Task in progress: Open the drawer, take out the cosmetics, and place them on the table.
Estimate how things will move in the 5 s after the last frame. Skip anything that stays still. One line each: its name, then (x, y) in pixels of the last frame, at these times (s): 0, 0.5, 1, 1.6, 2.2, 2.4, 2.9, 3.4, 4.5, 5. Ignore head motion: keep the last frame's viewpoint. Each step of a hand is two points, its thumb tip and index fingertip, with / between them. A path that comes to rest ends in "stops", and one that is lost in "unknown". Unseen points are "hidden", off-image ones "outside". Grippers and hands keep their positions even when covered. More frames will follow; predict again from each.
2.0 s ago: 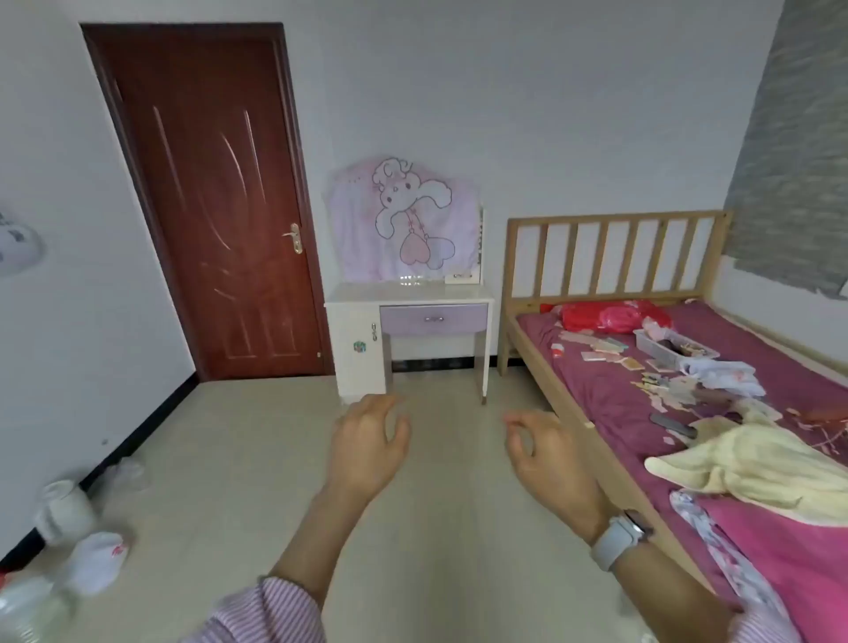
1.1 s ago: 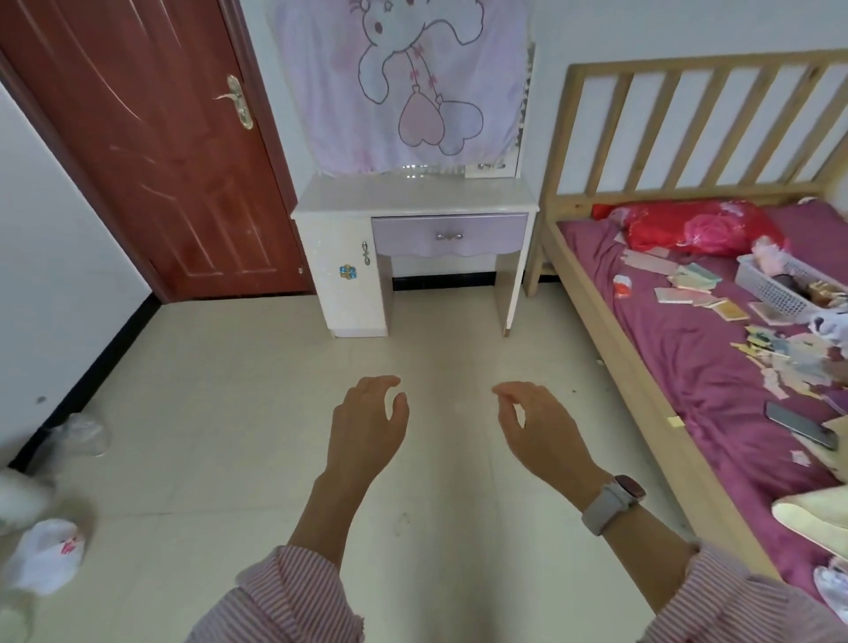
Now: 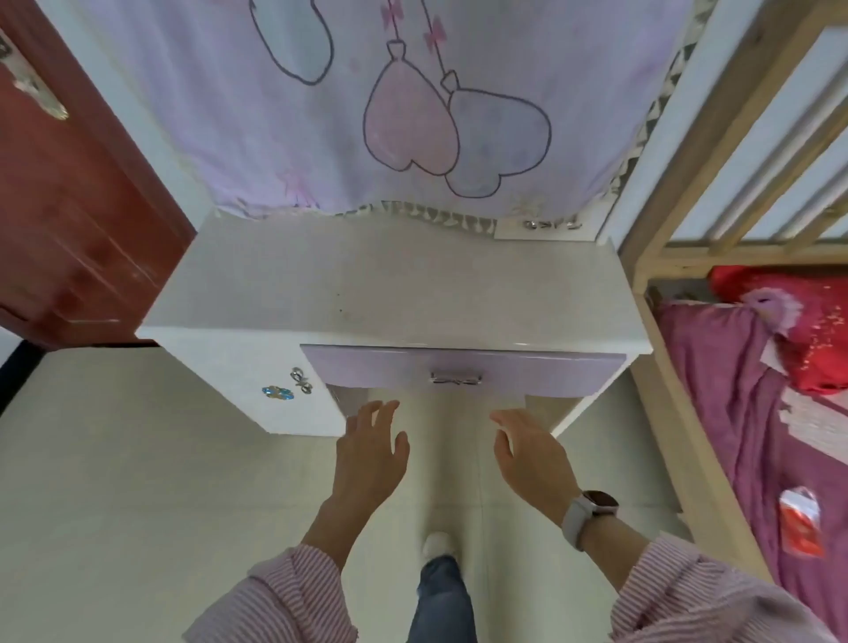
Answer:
lilac-fronted drawer: (460, 370) (463, 371) (466, 370) (465, 358) (462, 381) (460, 380) (433, 354) stops
square silver compact: hidden hidden hidden hidden (394, 371) (394, 371) (394, 371) (393, 385) (307, 267) (341, 230)
brown UNNY bottle with black cap: hidden hidden hidden hidden (415, 381) (415, 381) (415, 381) (415, 381) (351, 255) (362, 224)
left hand: (400, 434)/(393, 406) (410, 357)/(407, 330) (410, 353)/(404, 325) (418, 382)/(416, 370) (422, 428)/(417, 425) (425, 435)/(418, 431) (400, 411)/(393, 403) (399, 409)/(381, 373) (319, 280)/(294, 266) (343, 239)/(329, 221)
right hand: (502, 430)/(494, 421) (459, 406)/(453, 392) (463, 404)/(453, 406) (492, 377)/(489, 363) (500, 448)/(492, 425) (494, 436)/(492, 428) (462, 412)/(464, 412) (427, 412)/(438, 400) (356, 269)/(366, 264) (354, 244)/(368, 238)

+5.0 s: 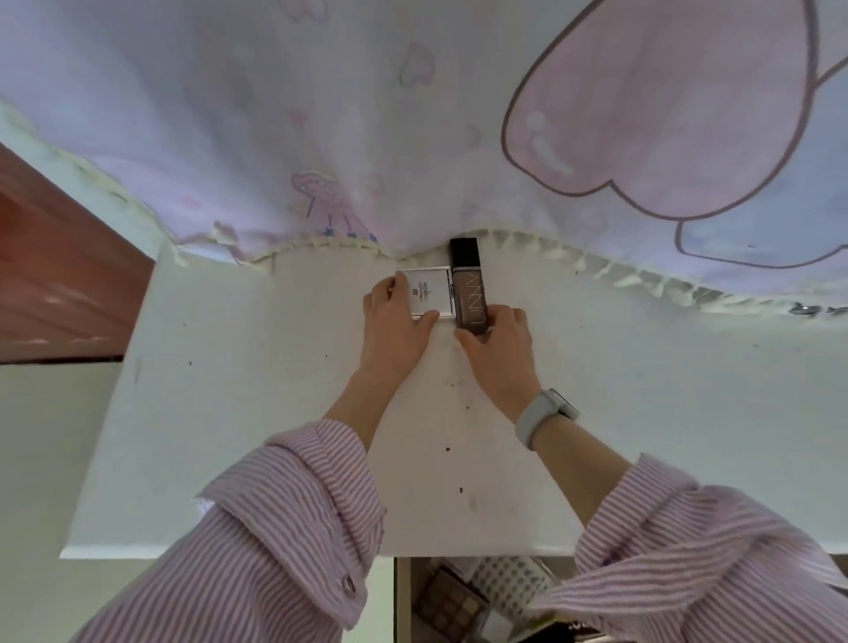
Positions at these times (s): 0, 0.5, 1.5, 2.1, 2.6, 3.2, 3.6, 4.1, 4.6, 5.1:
yellow fluffy makeup brush: hidden hidden (571, 638) (601, 563) (529, 308) (511, 306) (508, 304) (509, 325) stops
navy cosmetic tube: outside outside outside (606, 588) (537, 319) (521, 304) (520, 279) stops
white tube with black bands: hidden hidden hidden hidden (548, 345) (531, 363) (538, 319) stops
brown and gold makeup pens: (582, 615) (582, 615) outside (682, 582) (561, 350) (557, 348) (556, 308) stops
black eyeliner pencil: (608, 642) (608, 642) (608, 642) (608, 642) (608, 642) (608, 642) (608, 642) (608, 642) outside (579, 642)
cream concealer with black cap: (639, 617) (639, 617) (639, 617) (639, 617) (639, 617) (639, 617) (639, 617) (639, 617) (623, 630) (608, 642)
left hand: (430, 308)/(398, 268) outside/(534, 632) outside/(541, 630) (594, 613)/(593, 585) (540, 342)/(515, 308) (526, 388)/(534, 340) (524, 371)/(534, 334) outside/(519, 638) (481, 626)/(497, 584) (464, 636)/(474, 579)
right hand: (460, 329)/(478, 310) (588, 640)/(562, 618) outside/(616, 641) (667, 539)/(671, 540) (581, 335)/(587, 302) (554, 414)/(559, 358) (570, 375)/(565, 331) (611, 632)/(587, 603) outside/(592, 624) outside/(588, 628)

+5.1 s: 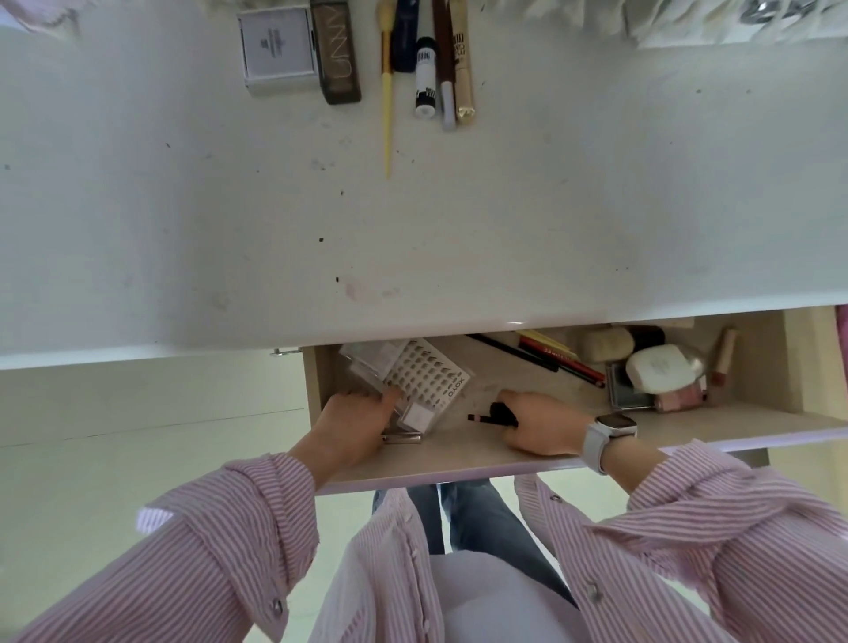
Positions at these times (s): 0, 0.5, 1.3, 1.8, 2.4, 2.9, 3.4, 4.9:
dark eyeshadow palette: hidden (392, 413) (396, 418) (452, 299) (520, 153) (573, 102) (541, 52) (538, 48)
slim silver pen: (401, 436) (404, 437) (423, 421) (549, 106) (566, 101) (568, 153) (570, 82) (582, 126)
small clear square case: (417, 418) (419, 419) (475, 401) (599, 173) (600, 135) (620, 131) (618, 129) (620, 99)
black eyeliner pencil: (488, 420) (428, 420) (489, 378) (636, 205) (625, 172) (645, 170) (640, 168) (641, 113)
cream concealer with black cap: (505, 414) (441, 419) (517, 381) (659, 172) (644, 133) (664, 132) (661, 131) (655, 115)
left hand: (383, 423)/(395, 380) (393, 429)/(407, 424) (412, 426)/(428, 414) (534, 139)/(512, 122) (531, 218)/(522, 150) (584, 163)/(550, 90) (507, 102)/(540, 33) (600, 177)/(584, 114)
right hand: (504, 424)/(497, 409) (431, 420)/(406, 386) (478, 400)/(490, 390) (604, 170)/(626, 191) (612, 128)/(626, 154) (632, 120)/(644, 152) (632, 119)/(644, 150) (663, 138)/(673, 91)

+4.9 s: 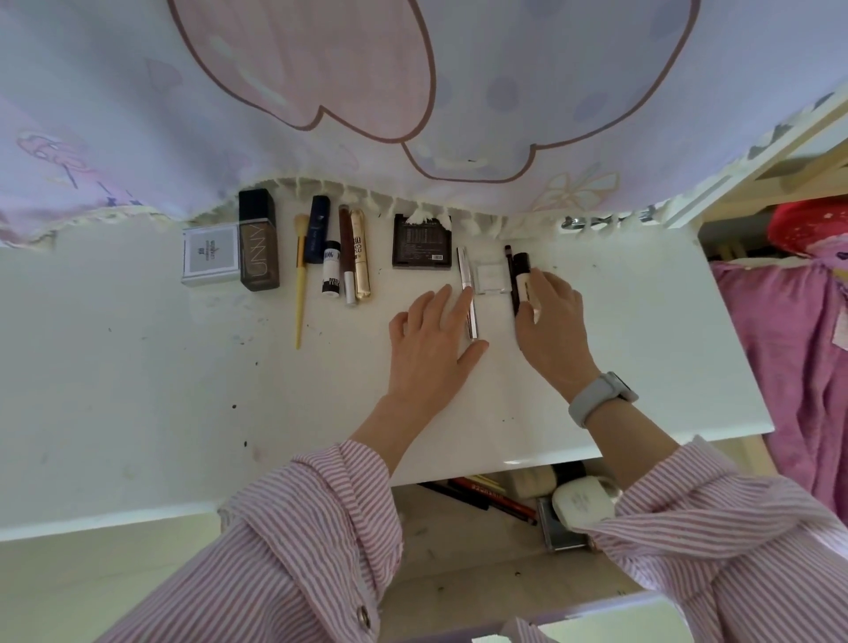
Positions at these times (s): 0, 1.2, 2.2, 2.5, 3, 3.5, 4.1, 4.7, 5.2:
false eyelash box: hidden (344, 518) (363, 561) (332, 564) (312, 581) (268, 615) (50, 352) (57, 245) (63, 245)
pale eyeshadow palette in clear case: hidden (312, 509) (334, 571) (304, 570) (281, 595) (216, 639) (28, 392) (52, 283) (69, 284)
bunch of red, black and yellow pencils and brushes: (488, 497) (445, 488) (430, 506) (423, 513) (431, 550) (377, 523) (214, 363) (166, 297) (159, 315)
left hand: (480, 337)/(461, 288) (362, 551)/(355, 508) (348, 561)/(316, 538) (320, 555)/(287, 537) (299, 578)/(260, 558) (247, 606)/(218, 570) (17, 378)/(40, 395) (89, 299)/(24, 274) (107, 326)/(65, 288)
right hand: (527, 304)/(531, 267) (469, 509)/(470, 478) (433, 549)/(447, 509) (440, 539)/(446, 521) (451, 562)/(458, 554) (411, 544)/(415, 549) (199, 366)/(200, 384) (141, 299)/(170, 296) (186, 314)/(174, 265)

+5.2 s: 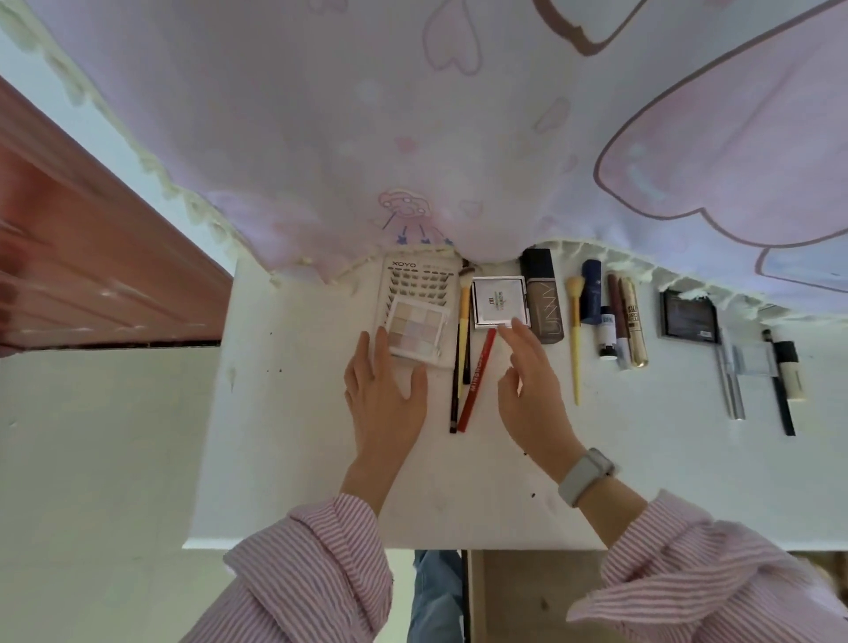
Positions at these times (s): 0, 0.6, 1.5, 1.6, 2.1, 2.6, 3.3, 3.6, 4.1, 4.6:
white oval bottle with silver cap: (801, 583) (801, 583) (785, 580) (800, 571) (804, 611) (817, 613) outside outside outside outside
pink blush compact: hidden hidden hidden (829, 614) (825, 602) (821, 590) outside outside outside outside
beige foundation bottle with black cap: (749, 549) (749, 549) (757, 545) (744, 538) (719, 549) (745, 552) (750, 582) (755, 576) (764, 585) (710, 505)
flat dark case with white label: (757, 593) (757, 593) (757, 593) (757, 593) (757, 593) (782, 565) (780, 592) (792, 603) (824, 611) (780, 465)
left hand: (417, 363)/(379, 323) (470, 455)/(459, 419) (753, 578)/(752, 529) (731, 574)/(728, 532) (736, 581)/(707, 536) (770, 585)/(750, 535) (769, 595)/(757, 553) (787, 592)/(769, 562) (819, 608)/(812, 587) (779, 475)/(761, 456)
right hand: (505, 367)/(494, 319) (551, 454)/(531, 419) (798, 605)/(775, 542) (821, 589)/(810, 558) (826, 622)/(804, 596) (836, 622)/(800, 580) outside outside outside (836, 412)/outside

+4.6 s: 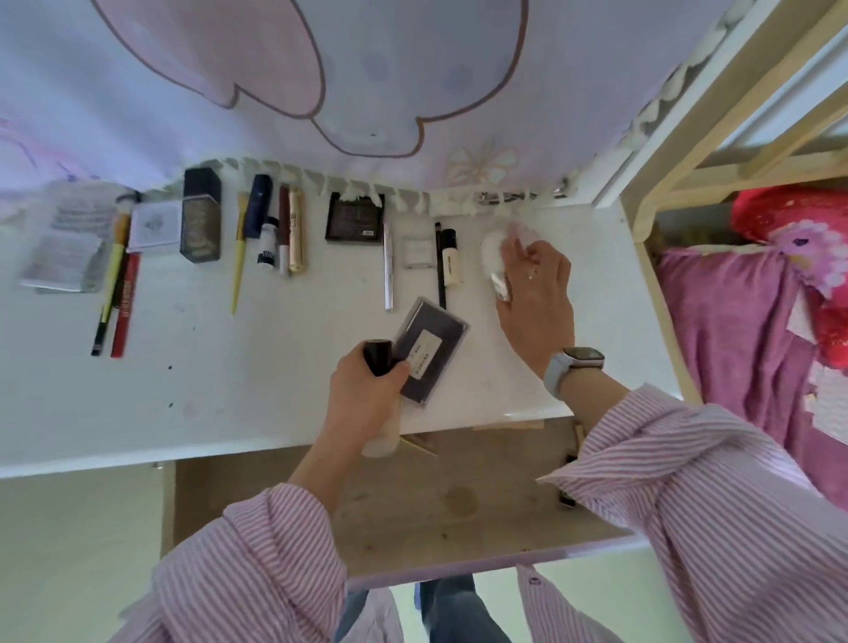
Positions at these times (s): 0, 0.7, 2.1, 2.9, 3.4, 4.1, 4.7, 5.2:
pink blush compact: (521, 240) (539, 252) stops
beige foundation bottle with black cap: (379, 402) (358, 406) (311, 320) (297, 313) stops
flat dark case with white label: (427, 350) (401, 353) (354, 306) stops
thin yellow brush: (419, 447) (419, 447) (419, 447) (380, 442) (373, 443) (375, 442) (418, 459) (379, 468)
small clear pink eyeshadow case: (426, 437) (426, 437) (426, 437) (426, 437) (422, 474) (417, 472) (424, 479) (383, 506)
peach cosmetic tube: (509, 426) (509, 426) (509, 426) (509, 426) (474, 434) (466, 435) (464, 464) (430, 474)
small vial with black cap: (567, 496) (567, 496) (567, 496) (567, 496) (452, 486) (463, 471) (472, 492) (430, 510)
tan lip gloss tube: (579, 435) hidden hidden (463, 462) hidden hidden hidden hidden
left hand: (404, 355)/(398, 341) (368, 362)/(373, 351) (323, 378)/(311, 349) (420, 507)/(429, 445) (421, 479)/(407, 447) (427, 477)/(391, 447) (434, 480)/(394, 459) (384, 482)/(376, 481)
right hand: (504, 296)/(507, 247) (410, 380)/(407, 331) (419, 476)/(401, 463) (470, 483)/(476, 446) (455, 464)/(485, 425) (474, 456)/(475, 411) (477, 489)/(476, 451) (443, 503)/(426, 454)

